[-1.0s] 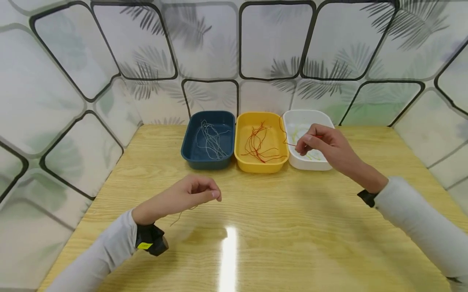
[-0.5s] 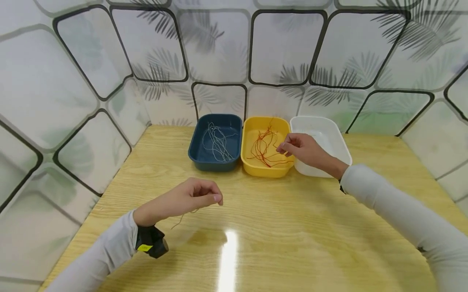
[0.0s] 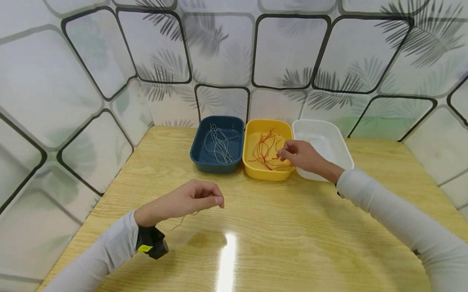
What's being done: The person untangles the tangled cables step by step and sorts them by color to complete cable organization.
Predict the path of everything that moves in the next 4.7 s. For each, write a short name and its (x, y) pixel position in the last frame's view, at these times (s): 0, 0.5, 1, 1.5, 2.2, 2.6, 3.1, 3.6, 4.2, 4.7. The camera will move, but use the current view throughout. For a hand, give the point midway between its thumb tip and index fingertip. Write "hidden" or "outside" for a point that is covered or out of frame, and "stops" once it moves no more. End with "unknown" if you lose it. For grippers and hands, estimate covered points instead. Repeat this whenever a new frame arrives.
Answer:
thin white cable: (186, 215) (189, 215) (204, 214) (219, 212) (253, 200) (263, 202) (263, 199) (263, 199) (256, 200) (256, 200)
left hand: (221, 203) (223, 204) (230, 200) (240, 191) (257, 186) (261, 195) (262, 198) (263, 204) (251, 220) (240, 218)
right hand: (281, 155) (286, 153) (285, 168) (268, 195) (253, 207) (259, 208) (268, 206) (266, 199) (271, 199) (280, 198)

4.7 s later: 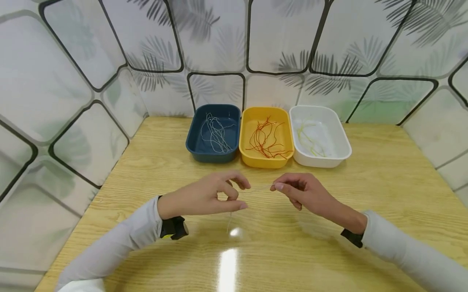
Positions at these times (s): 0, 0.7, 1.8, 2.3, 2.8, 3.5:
thin white cable: (252, 191) (265, 186) (268, 150) (235, 121) (222, 129) (221, 128)
left hand: (235, 210) (238, 187) (242, 195) (238, 208) (234, 210) unknown
right hand: (276, 188) (294, 187) (285, 131) (253, 113) (234, 130) unknown

